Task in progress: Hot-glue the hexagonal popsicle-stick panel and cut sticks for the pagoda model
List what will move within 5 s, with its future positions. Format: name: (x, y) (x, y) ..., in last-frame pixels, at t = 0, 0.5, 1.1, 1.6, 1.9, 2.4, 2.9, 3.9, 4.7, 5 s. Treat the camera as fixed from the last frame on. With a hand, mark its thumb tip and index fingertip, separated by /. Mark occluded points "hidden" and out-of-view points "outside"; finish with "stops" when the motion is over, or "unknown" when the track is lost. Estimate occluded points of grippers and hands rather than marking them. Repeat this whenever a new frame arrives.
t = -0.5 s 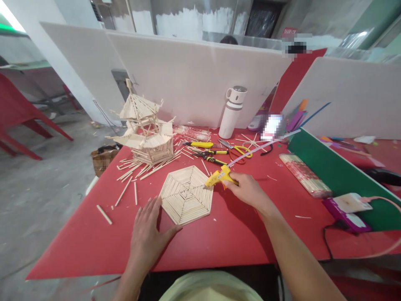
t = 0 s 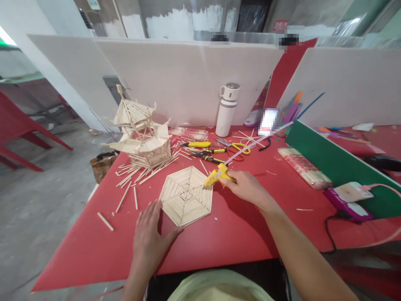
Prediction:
yellow hot glue gun: (218, 174) (211, 175) (211, 171) (211, 172) (211, 172) (212, 172) (211, 172) (210, 169) (211, 173) (210, 174)
left hand: (178, 223)/(161, 200) (177, 222)/(161, 199) (178, 222)/(161, 200) (178, 222)/(161, 200) (178, 222)/(160, 200) (178, 222)/(161, 200) (185, 224)/(169, 198) (188, 218)/(176, 195) (187, 217)/(170, 196) (186, 218)/(166, 197)
right hand: (223, 180)/(230, 186) (217, 178)/(221, 179) (217, 174)/(221, 176) (217, 175)/(221, 177) (217, 175)/(222, 178) (218, 176)/(222, 179) (215, 176)/(222, 177) (212, 173)/(220, 176) (213, 176)/(225, 181) (213, 176)/(223, 179)

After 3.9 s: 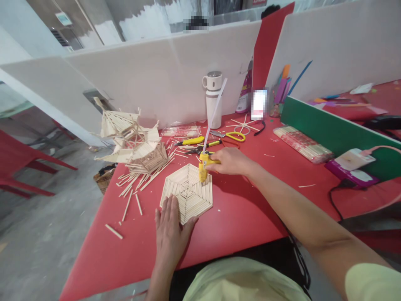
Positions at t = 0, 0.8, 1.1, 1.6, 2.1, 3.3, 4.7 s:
yellow hot glue gun: (204, 165) (206, 168) (206, 169) (217, 165) (217, 165) (219, 168) (219, 170)
left hand: (192, 216)/(176, 195) (191, 215)/(171, 198) (190, 216)/(167, 200) (188, 216)/(165, 205) stops
right hand: (206, 168)/(215, 169) (207, 171)/(221, 173) (208, 170)/(219, 172) (221, 169)/(227, 172) (221, 168)/(231, 172) (221, 170)/(235, 173) (221, 172)/(233, 176)

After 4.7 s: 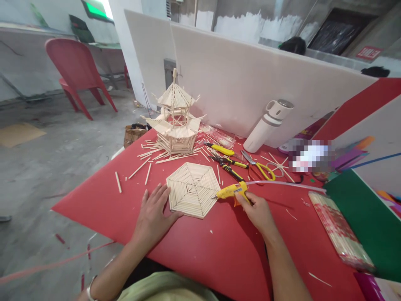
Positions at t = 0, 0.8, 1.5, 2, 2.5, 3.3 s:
yellow hot glue gun: (234, 191) (206, 183) (237, 183) (239, 183) (248, 215) (239, 221)
left hand: (180, 210)/(172, 189) (175, 209)/(171, 190) (170, 196)/(164, 182) (160, 184)/(160, 180) unknown
right hand: (237, 195)/(244, 207) (210, 187)/(213, 191) (234, 187)/(236, 187) (237, 187)/(237, 189) (255, 204)/(259, 225) (213, 179)/(217, 187)

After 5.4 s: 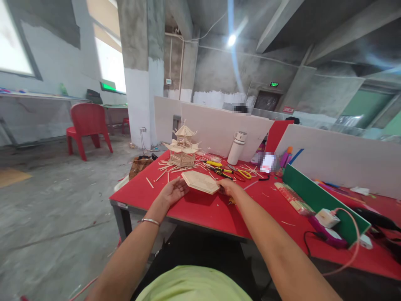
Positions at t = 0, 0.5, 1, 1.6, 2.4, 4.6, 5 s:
left hand: (181, 180)/(184, 179) (174, 173)/(182, 174) (184, 181)/(176, 174) (185, 192)/(180, 178) (170, 182)/(174, 179) (188, 178)/(189, 178) (185, 178)/(181, 176)

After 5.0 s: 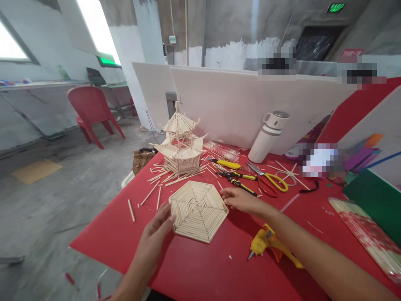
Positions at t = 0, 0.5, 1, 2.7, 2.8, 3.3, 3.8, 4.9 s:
hexagonal wooden stick panel: (198, 209) (198, 211) (197, 210) (178, 223) (178, 223) (177, 223) (177, 223) (192, 221)
left hand: (175, 216)/(172, 204) (155, 199)/(143, 196) (153, 191)/(148, 192) (153, 200)/(149, 211) (152, 201)/(150, 209) (148, 197)/(145, 210) (145, 212)/(146, 218) (163, 200)/(164, 206)
right hand: (227, 203)/(219, 197) (221, 199)/(223, 196) (222, 200)/(223, 196) (209, 220)/(206, 222) (209, 222)/(205, 224) (211, 212)/(219, 226) (210, 258)/(212, 225) (218, 247)/(221, 222)

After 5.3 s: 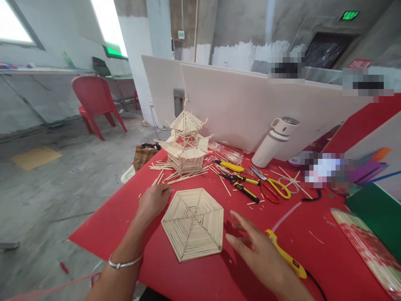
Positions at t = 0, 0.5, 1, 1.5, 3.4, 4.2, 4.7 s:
small clear and red packet of sticks: (228, 154) (228, 154) (228, 154) (228, 154) (253, 174) (135, 201) (136, 203)
left hand: (169, 191)/(170, 196) (170, 196)/(173, 198) (157, 181)/(155, 191) (174, 180)/(176, 179) (240, 193)/(235, 203) (148, 204)/(150, 215) (136, 213)/(135, 230)
right hand: (230, 234)/(231, 213) (226, 219)/(225, 203) (226, 209)/(224, 198) (237, 169)/(235, 170) unknown

